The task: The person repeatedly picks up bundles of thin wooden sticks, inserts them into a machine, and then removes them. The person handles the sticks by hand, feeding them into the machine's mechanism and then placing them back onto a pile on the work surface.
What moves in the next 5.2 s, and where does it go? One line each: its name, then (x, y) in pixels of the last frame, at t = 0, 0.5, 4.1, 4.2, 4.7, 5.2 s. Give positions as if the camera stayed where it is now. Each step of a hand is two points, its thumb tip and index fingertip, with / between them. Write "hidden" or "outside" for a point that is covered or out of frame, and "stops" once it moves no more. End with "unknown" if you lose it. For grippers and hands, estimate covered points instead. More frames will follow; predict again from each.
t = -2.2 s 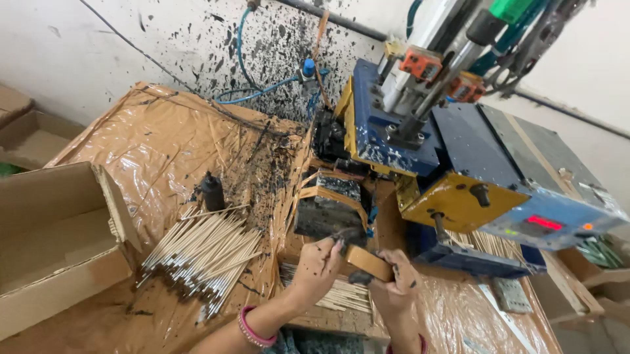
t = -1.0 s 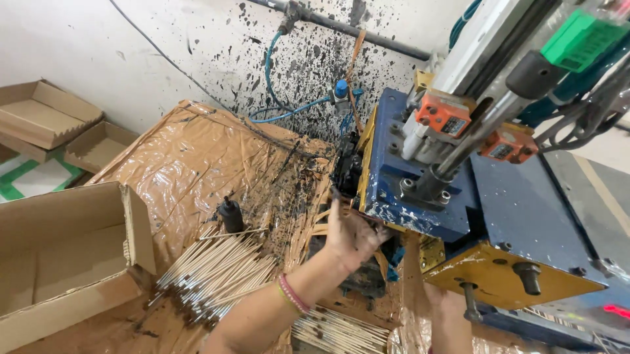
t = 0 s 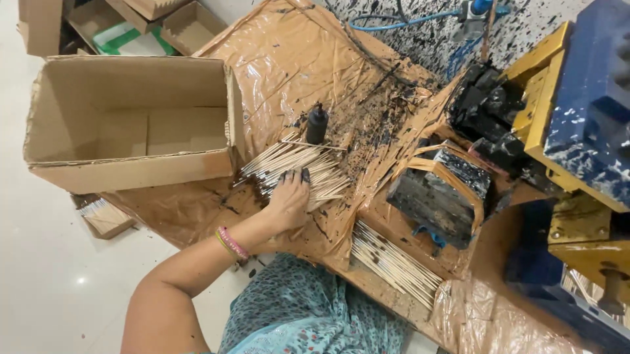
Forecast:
bundle of wooden sticks: (310, 179) (318, 184) (257, 193) (272, 201) (362, 189) (402, 105)
single wooden stick: hidden hidden hidden hidden (424, 258) (460, 184)
left hand: (301, 212)/(300, 181) (307, 198)/(302, 191) (300, 283)/(303, 276) (305, 277)/(309, 270) (371, 233)/(377, 224) (408, 161)/(411, 154)

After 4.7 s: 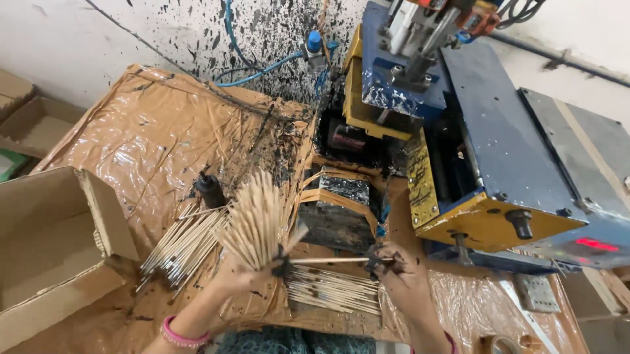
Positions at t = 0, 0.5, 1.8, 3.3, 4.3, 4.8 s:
bundle of wooden sticks: (256, 224) (263, 138) (249, 174) (248, 165) (202, 214) (252, 167)
single wooden stick: (330, 260) (333, 185) hidden hidden hidden hidden
left hand: (277, 260)/(278, 250) (286, 183)/(285, 176) (265, 220)/(269, 201) (266, 215)/(272, 197) (240, 228)/(247, 223) (266, 209)/(272, 194)
right hand: (379, 263)/(380, 254) (376, 209)/(369, 193) (371, 234)/(367, 222) (370, 226)/(367, 213) (429, 272)/(433, 261) (368, 228)/(366, 215)

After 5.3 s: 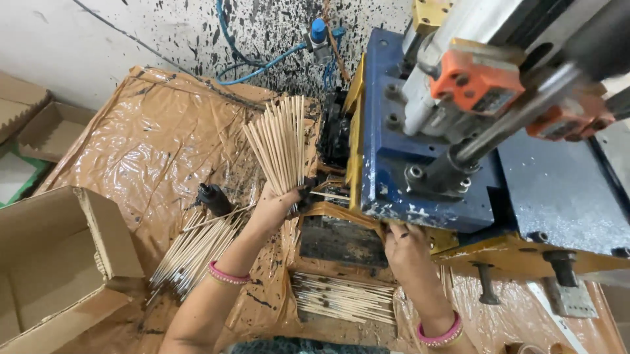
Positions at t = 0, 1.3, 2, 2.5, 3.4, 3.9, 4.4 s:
bundle of wooden sticks: (280, 148) (279, 146) (249, 182) (286, 228) (265, 156) (311, 269) (280, 142)
single wooden stick: hidden (344, 197) (397, 230) hidden hidden hidden hidden
single wooden stick: hidden hidden hidden (342, 253) (338, 194) hidden hidden
single wooden stick: hidden hidden hidden hidden hidden (364, 265) (343, 194)
left hand: (299, 192)/(305, 180) (295, 192)/(294, 176) (263, 212)/(265, 205) (279, 259)/(288, 248) (286, 194)/(290, 190) (284, 275)/(286, 269) (296, 187)/(296, 176)
right hand: (393, 231)/(388, 214) (391, 221)/(380, 203) (430, 260)/(431, 258) (389, 264)/(392, 246) (396, 226)/(393, 216) (394, 273)/(400, 254) (388, 218)/(380, 202)

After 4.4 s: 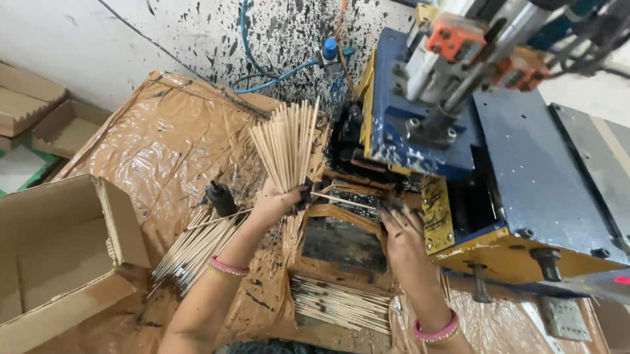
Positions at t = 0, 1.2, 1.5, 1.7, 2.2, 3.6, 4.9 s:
bundle of wooden sticks: (285, 148) (282, 209) (286, 150) (290, 156) (253, 172) (282, 151) (289, 150)
single wooden stick: hidden (333, 243) (345, 202) (349, 206) (377, 223) hidden hidden
left hand: (298, 192)/(299, 181) (277, 242)/(282, 232) (297, 195)/(303, 183) (306, 197)/(308, 183) (278, 210)/(283, 196) (299, 194)/(303, 185) (303, 191)/(308, 185)
right hand: (388, 226)/(381, 210) (380, 255)/(386, 238) (391, 228)/(382, 213) (395, 239)/(390, 215) (417, 260)/(413, 256) (393, 224)/(388, 216) (390, 230)/(388, 218)

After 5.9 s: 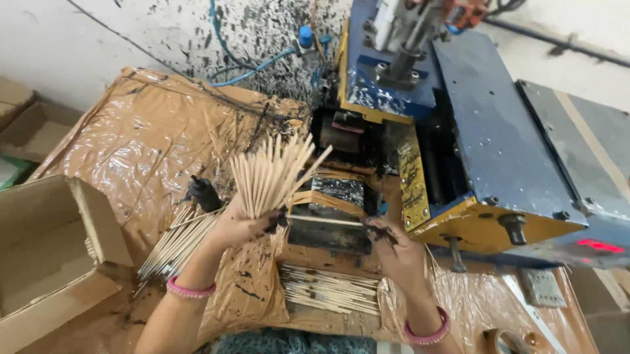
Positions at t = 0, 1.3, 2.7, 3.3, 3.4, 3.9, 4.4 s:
bundle of wooden sticks: (268, 177) (251, 259) (258, 187) (252, 198) (228, 227) (282, 256) (271, 124)
single wooden stick: hidden hidden hidden hidden hidden (316, 255) (332, 174)
left hand: (273, 215)/(280, 199) (257, 272)/(259, 264) (269, 217)/(272, 198) (261, 229)/(265, 207) (250, 238)/(255, 225) (262, 272)/(271, 265) (288, 164)/(289, 167)
right hand: (375, 233)/(375, 219) (402, 264)/(408, 246) unknown

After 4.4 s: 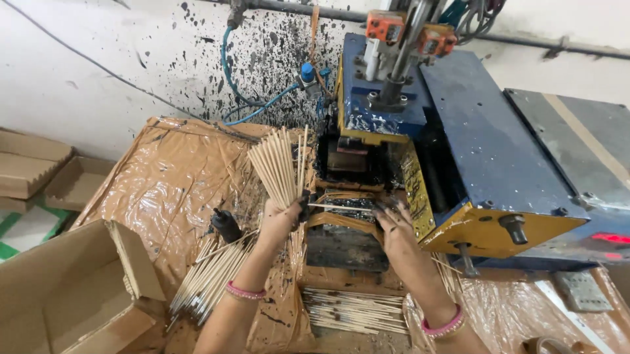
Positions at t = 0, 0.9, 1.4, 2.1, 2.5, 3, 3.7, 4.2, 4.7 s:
bundle of wooden sticks: (279, 169) (281, 171) (216, 260) (275, 176) (277, 177) (268, 270) (291, 170) (265, 189) (331, 266)
single wooden stick: hidden hidden hidden hidden hidden (320, 264) (338, 211) (356, 218) hidden
left hand: (298, 204)/(299, 205) (300, 206)/(300, 203) (251, 273)/(255, 267) (291, 211)/(295, 205) (294, 212)/(298, 207) (274, 287)/(281, 280) (302, 206)/(305, 205) (284, 224)/(290, 220) (307, 284)/(307, 277)
right hand: (382, 227)/(373, 211) (393, 227)/(395, 209) (450, 279)/(454, 264) (380, 227)/(366, 213) (383, 230)/(382, 227) (427, 286)/(433, 277) (383, 232)/(371, 214) (402, 242)/(396, 231) (396, 276)/(397, 261)

